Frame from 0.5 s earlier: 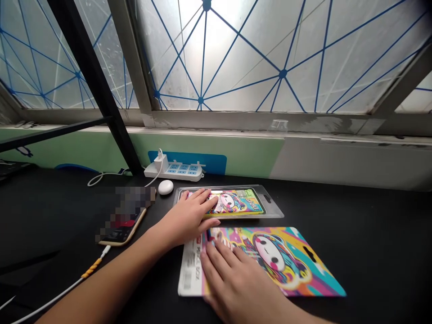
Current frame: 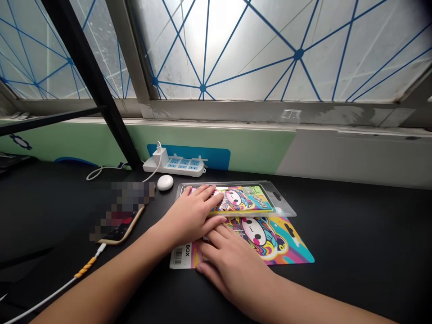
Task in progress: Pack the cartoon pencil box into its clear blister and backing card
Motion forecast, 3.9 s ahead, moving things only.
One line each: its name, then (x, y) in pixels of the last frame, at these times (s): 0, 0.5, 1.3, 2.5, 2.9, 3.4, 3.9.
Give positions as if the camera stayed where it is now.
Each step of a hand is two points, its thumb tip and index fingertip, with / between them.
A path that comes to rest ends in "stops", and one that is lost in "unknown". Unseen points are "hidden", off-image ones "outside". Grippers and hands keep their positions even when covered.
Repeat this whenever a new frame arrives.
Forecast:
colorful cartoon pencil box: (230, 199) (230, 200) (231, 199) (231, 199) (231, 200) (237, 195) (239, 253)
left hand: (224, 217)/(224, 196) (204, 188)/(205, 175) (210, 200)/(211, 189) (210, 198)/(208, 182) (209, 194)/(205, 172) (210, 207)/(209, 190) (199, 273)/(206, 237)
right hand: (197, 264)/(196, 253) (202, 268)/(196, 254) (197, 302)/(193, 242) (247, 203)/(250, 190) (249, 207)/(257, 190) (274, 207)/(276, 195) (292, 280)/(274, 268)

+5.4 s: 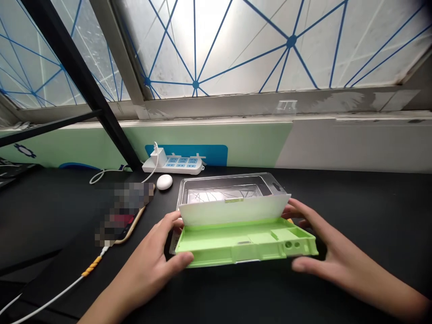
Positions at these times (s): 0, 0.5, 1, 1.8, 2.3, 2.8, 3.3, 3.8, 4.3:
colorful cartoon pencil box: (242, 236) (240, 238) (243, 241) (233, 236) (236, 246) (243, 244) (241, 235) (238, 184) (227, 189)
left hand: (189, 246)/(184, 212) (192, 247)/(194, 225) (196, 263)/(190, 212) (195, 263)/(188, 204) (185, 249)/(188, 214) (179, 240)/(186, 212) (191, 253)/(184, 205) (208, 203)/(196, 173) (198, 197)/(192, 178)
right hand: (294, 248)/(287, 201) (288, 232)/(277, 219) (293, 235)/(284, 217) (232, 216)/(232, 218) (270, 320)/(279, 320) (315, 271)/(294, 225) (296, 251)/(288, 215) (284, 193)/(281, 170) (264, 197)/(257, 185)

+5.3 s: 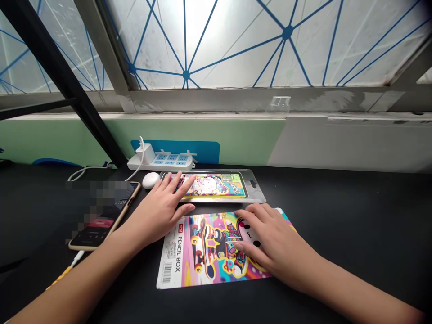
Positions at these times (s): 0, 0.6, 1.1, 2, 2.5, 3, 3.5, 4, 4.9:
colorful cartoon pencil box: (205, 185) (205, 185) (204, 187) (202, 218) (198, 216) (213, 229) (237, 229) (218, 228) hidden
clear plastic blister tray: (210, 186) (210, 186) (213, 192) (217, 221) (217, 222) (241, 230) (243, 232) (211, 238) hidden
printed cartoon backing card: (228, 246) (234, 250) (267, 315) (313, 242) (325, 229) (306, 242) (319, 235) (289, 235) (251, 231)
left hand: (193, 203)/(194, 178) (194, 196)/(198, 182) (208, 196)/(205, 178) (217, 224)/(217, 204) (216, 226)/(217, 204) (230, 230)/(234, 219) (164, 170)/(190, 181) (159, 177)/(185, 176) (186, 204)/(185, 178)
right hand: (234, 244)/(236, 221) (236, 237)/(241, 218) (250, 232)/(259, 227) (263, 206)/(272, 214) (279, 199)/(292, 205) (262, 202)/(272, 213) (285, 216)/(291, 210) (261, 216)/(259, 197) (270, 194)/(270, 194)

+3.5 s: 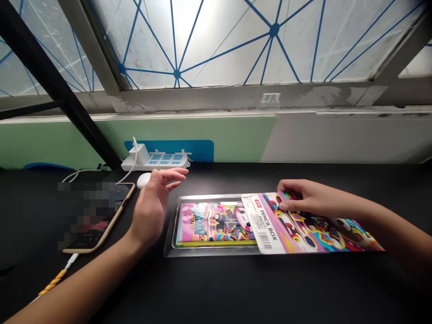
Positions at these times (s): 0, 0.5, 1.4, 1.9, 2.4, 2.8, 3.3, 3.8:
colorful cartoon pencil box: (233, 224) (211, 223) hidden hidden hidden hidden hidden hidden
clear plastic blister tray: (236, 226) (214, 226) hidden hidden hidden hidden hidden (242, 188)
printed cartoon backing card: (307, 224) (284, 224) (247, 225) (243, 224) (244, 224) (243, 223) (244, 225) (240, 206)
left hand: (155, 169)/(183, 178) (150, 175)/(178, 174) (180, 202)/(179, 177) (185, 190)/(183, 181) (183, 197)/(182, 181) (186, 191)/(180, 181) (186, 188)/(184, 182) (179, 172)/(181, 183)
right hand: (277, 209)/(284, 204) (254, 210)/(253, 193) (263, 189)/(264, 189) (260, 192)/(261, 198) (260, 193)/(260, 198) (260, 192)/(261, 198) (256, 209)/(261, 204) (270, 203)/(281, 195)

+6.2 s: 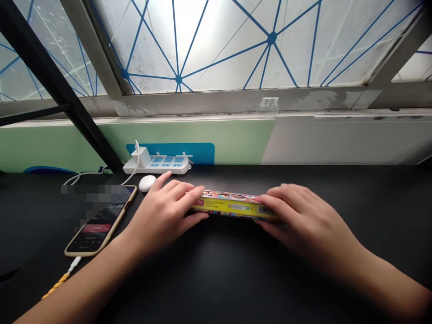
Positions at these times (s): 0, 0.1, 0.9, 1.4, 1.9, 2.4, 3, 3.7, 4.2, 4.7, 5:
colorful cartoon pencil box: (228, 203) (228, 204) hidden hidden hidden hidden (188, 201) (198, 204) (206, 207) (213, 194) (219, 194)
clear plastic blister tray: (232, 204) (232, 206) hidden hidden hidden hidden (179, 205) (201, 207) (208, 209) (217, 196) (222, 196)
printed cartoon backing card: (232, 195) (232, 197) (234, 210) (231, 210) (239, 212) (240, 213) (244, 213) (297, 222) (326, 224) (265, 293) (230, 249)
left hand: (204, 212)/(206, 188) (204, 214)/(206, 200) (211, 229)/(208, 189) (211, 230)/(206, 188) (204, 255)/(207, 187) (187, 195)/(179, 205) (185, 190)/(177, 200) (169, 184)/(167, 180) (209, 210)/(208, 188) (218, 199)/(215, 183) (219, 201)/(221, 190)
right hand: (265, 213)/(258, 201) (262, 216)/(255, 207) (246, 245)/(227, 223) (256, 259)/(235, 224) (255, 244)/(245, 217) (225, 247)/(213, 207) (213, 240)/(208, 202) (272, 224)/(250, 208) (307, 226)/(282, 208) (226, 311)/(194, 276) (186, 279)/(175, 241)

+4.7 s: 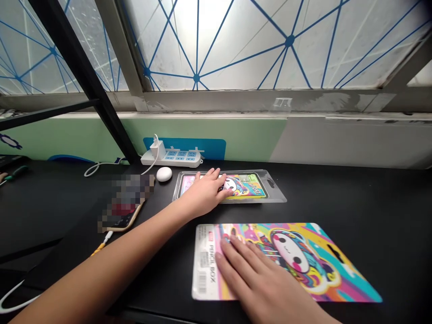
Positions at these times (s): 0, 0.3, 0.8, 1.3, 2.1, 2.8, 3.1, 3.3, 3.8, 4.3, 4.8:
colorful cartoon pencil box: (226, 186) (231, 187) (233, 186) (235, 187) (233, 188) (231, 187) (233, 184) (244, 201) (241, 239) (249, 246) (246, 232)
clear plastic blister tray: (231, 187) (236, 187) (239, 187) (242, 188) (236, 190) stops
printed cartoon backing card: (277, 262) (246, 228) (248, 225) (244, 225) (239, 222) stops
left hand: (231, 191)/(227, 177) (232, 193)/(233, 183) (238, 204)/(233, 182) (235, 208)/(236, 182) (232, 195)/(235, 182) (216, 185)/(213, 173) (212, 189)/(209, 175) (208, 209)/(216, 201) (209, 269)/(202, 217) (200, 261)/(189, 203) (202, 254)/(190, 211)
right hand: (239, 281)/(212, 252) (204, 255)/(194, 224) (205, 254)/(197, 232) (198, 242)/(197, 229) (245, 197)/(245, 183) (250, 199)/(252, 178) (257, 188)/(258, 177) (286, 209)/(277, 194) (286, 260)/(279, 245) (297, 229)/(287, 224) (307, 260)/(288, 221)

